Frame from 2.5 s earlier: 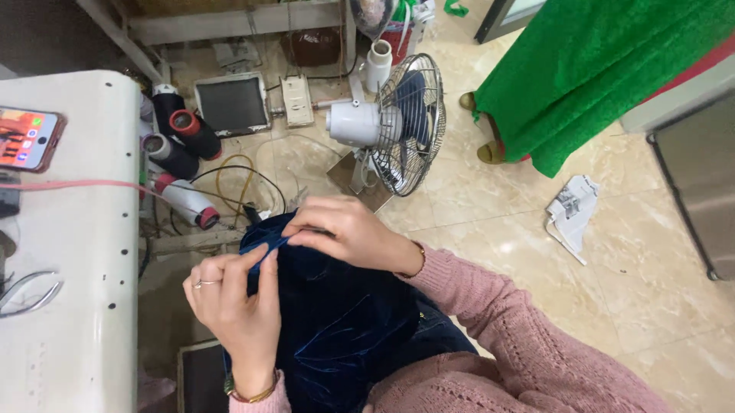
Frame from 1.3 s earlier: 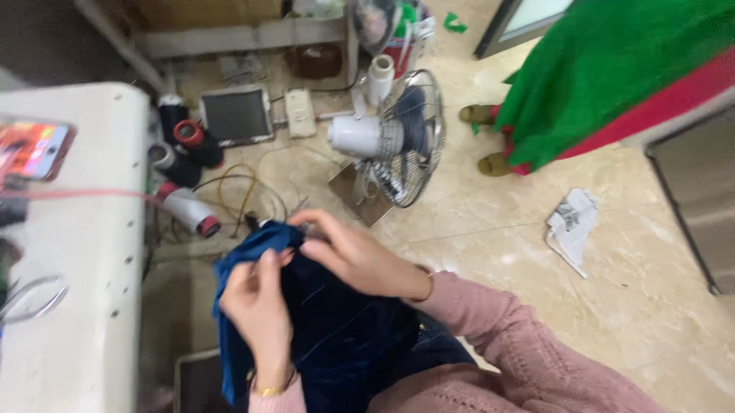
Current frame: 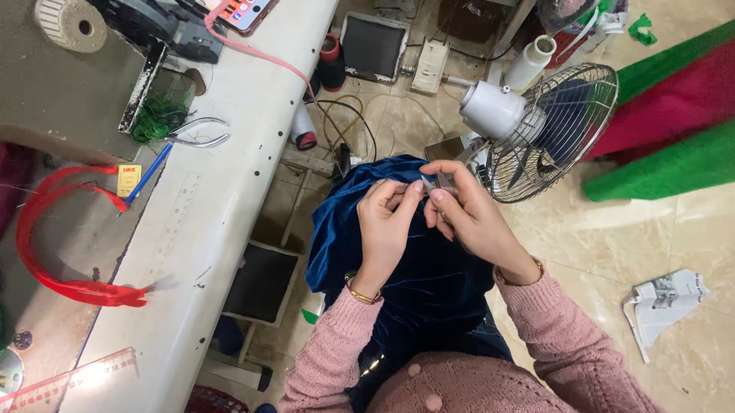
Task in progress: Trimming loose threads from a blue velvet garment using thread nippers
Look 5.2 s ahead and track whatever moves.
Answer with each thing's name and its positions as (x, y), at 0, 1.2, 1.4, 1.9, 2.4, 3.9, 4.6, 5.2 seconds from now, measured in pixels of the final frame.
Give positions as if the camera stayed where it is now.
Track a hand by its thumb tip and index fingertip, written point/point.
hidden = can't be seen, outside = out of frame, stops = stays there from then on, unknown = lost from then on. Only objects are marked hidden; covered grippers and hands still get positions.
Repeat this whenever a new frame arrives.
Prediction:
blue velvet garment: (402, 258) (411, 262) (426, 266) (427, 264) (440, 258) (433, 263) (434, 261) (421, 265)
metal thread nippers: (439, 187) (457, 190) (460, 191) (463, 193) hidden (466, 199) (463, 197) (469, 219)
left hand: (417, 185)/(416, 183) (420, 193)/(421, 198) (422, 193)/(423, 205) (417, 186)/(422, 204) (412, 185)/(413, 200) (412, 190)/(413, 209) (414, 190)/(406, 213) (399, 192)/(393, 212)
right hand: (437, 190)/(423, 169) (474, 167)/(461, 177) (437, 187)/(436, 181) (439, 187)/(441, 188) (462, 181)/(453, 187) (438, 193)/(436, 187) (441, 191)/(442, 191) (441, 186)/(439, 195)

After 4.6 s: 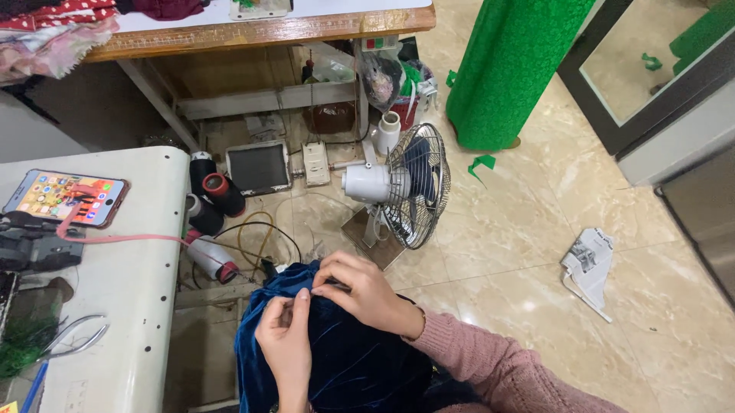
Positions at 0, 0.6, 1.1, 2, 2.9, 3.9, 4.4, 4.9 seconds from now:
blue velvet garment: (341, 350) (337, 357) (329, 361) (333, 363) (336, 358) (336, 370) (333, 369) (331, 359)
metal thread nippers: (336, 283) (346, 301) (355, 316) (332, 310) (344, 308) (346, 322) (365, 281) (363, 249)
left hand: (302, 292)/(304, 316) (290, 300)/(291, 321) (279, 316)/(277, 320) (301, 332)/(298, 313) (305, 342)/(300, 333) (312, 351)/(309, 349) (313, 318)/(315, 318) (309, 281)/(315, 268)
right hand: (315, 288)/(317, 287) (312, 284)/(317, 291) (325, 311)/(327, 311) (312, 322)/(313, 316) (324, 326)/(310, 314) (322, 343)/(328, 338) (334, 304)/(341, 297) (335, 253)/(326, 243)

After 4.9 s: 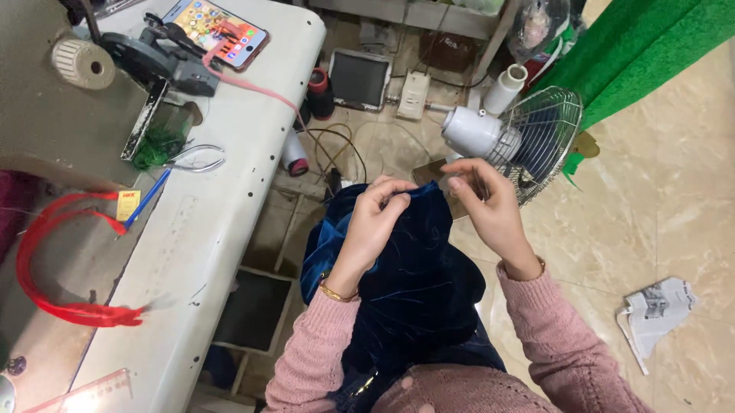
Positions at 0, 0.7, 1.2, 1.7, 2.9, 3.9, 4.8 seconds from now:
blue velvet garment: (402, 275) (416, 263) (416, 269) (402, 273) (411, 268) (402, 231) (417, 261)
metal thread nippers: (478, 187) (463, 193) (464, 194) (465, 195) (461, 214) (463, 242) (445, 233)
left hand: (408, 197)/(418, 187) (410, 195)/(418, 202) (411, 188)/(418, 193) (405, 177)/(420, 179) (420, 212)/(422, 208) (416, 244)/(410, 233) (405, 233)/(399, 233)
right hand: (447, 179)/(442, 167) (438, 188)/(437, 192) (443, 186)/(441, 187) (435, 186)/(432, 179) (451, 179)/(448, 190) (439, 207)/(441, 220) (424, 231)/(424, 227)

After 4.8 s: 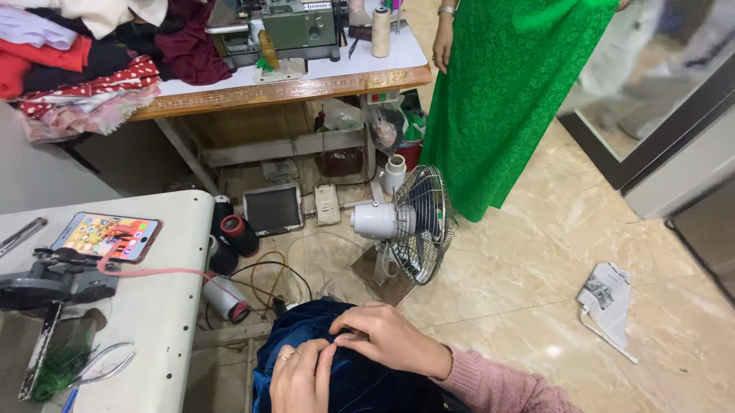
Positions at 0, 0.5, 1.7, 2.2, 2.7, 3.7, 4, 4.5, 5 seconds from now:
blue velvet garment: (345, 369) (322, 350) (310, 355) (307, 348) (323, 353) (339, 374) (339, 379) (355, 373) (364, 379)
metal thread nippers: (354, 334) (379, 348) (374, 348) hidden hidden (373, 266) (370, 272) (370, 295) (371, 321)
left hand: (329, 347)/(326, 349) (358, 370)/(352, 368) (342, 397)/(340, 390) unknown
right hand: (335, 341)/(335, 336) (347, 367)/(379, 354) (346, 386)/(344, 377) (346, 396)/(338, 394) (353, 349)/(339, 342) (348, 268)/(346, 268) (343, 284)/(343, 279) (354, 288)/(343, 302) (349, 331)/(342, 330)

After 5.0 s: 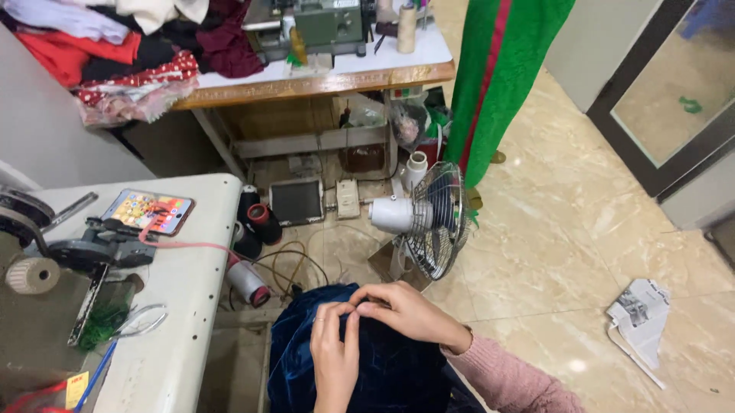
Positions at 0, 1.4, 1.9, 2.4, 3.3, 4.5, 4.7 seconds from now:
blue velvet garment: (367, 356) (363, 345) (356, 347) (358, 348) (358, 347) (346, 379) (341, 376)
metal thread nippers: (377, 303) (370, 306) (372, 302) (378, 302) (383, 297) (375, 283) (372, 279)
left hand: (353, 315)/(352, 313) (341, 314)/(337, 310) (341, 318)/(335, 318) (340, 318)/(337, 310) (335, 320)/(333, 317) (334, 306)/(328, 301) (332, 301)/(326, 300)
right hand: (355, 310)/(350, 309) (354, 317)/(355, 311) (351, 311)/(355, 309) (351, 312)/(354, 309) (356, 308)/(360, 305) (351, 277)/(348, 278) (345, 277)/(342, 283)

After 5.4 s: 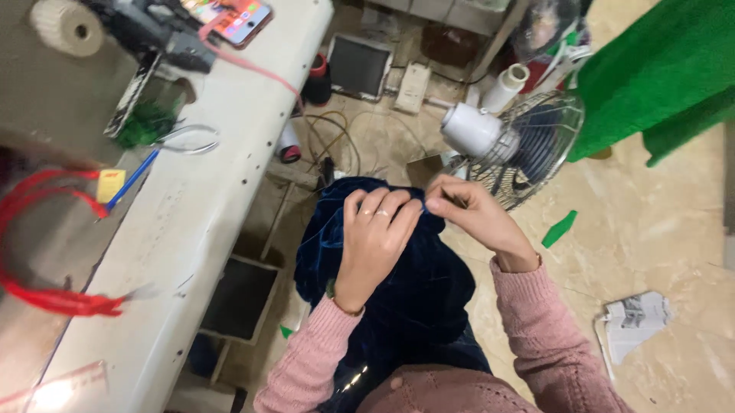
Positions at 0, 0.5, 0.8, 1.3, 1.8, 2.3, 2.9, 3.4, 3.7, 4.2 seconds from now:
blue velvet garment: (396, 281) (406, 277) (414, 274) (408, 265) (385, 280) (377, 283) stops
metal thread nippers: (455, 200) (461, 194) (466, 204) (449, 206) (431, 208) (413, 210) (403, 208) (431, 200) (421, 195) (439, 203)
left hand: (422, 206)/(419, 204) (449, 235)/(449, 233) (415, 220)/(417, 220) (402, 330)/(397, 315) (381, 207)/(379, 190) (382, 203)/(378, 187) (383, 201)/(382, 188) (380, 201)/(383, 189) (375, 200)/(383, 193) (388, 202)/(393, 197)
right hand: (424, 202)/(432, 213) (434, 190)/(435, 194) (437, 205)/(432, 208) (446, 303)/(434, 281) (436, 190)/(430, 181) (412, 220)/(401, 202) (394, 213)/(378, 185) (398, 199)/(393, 173) (385, 193)/(388, 189) (413, 189)/(414, 192)

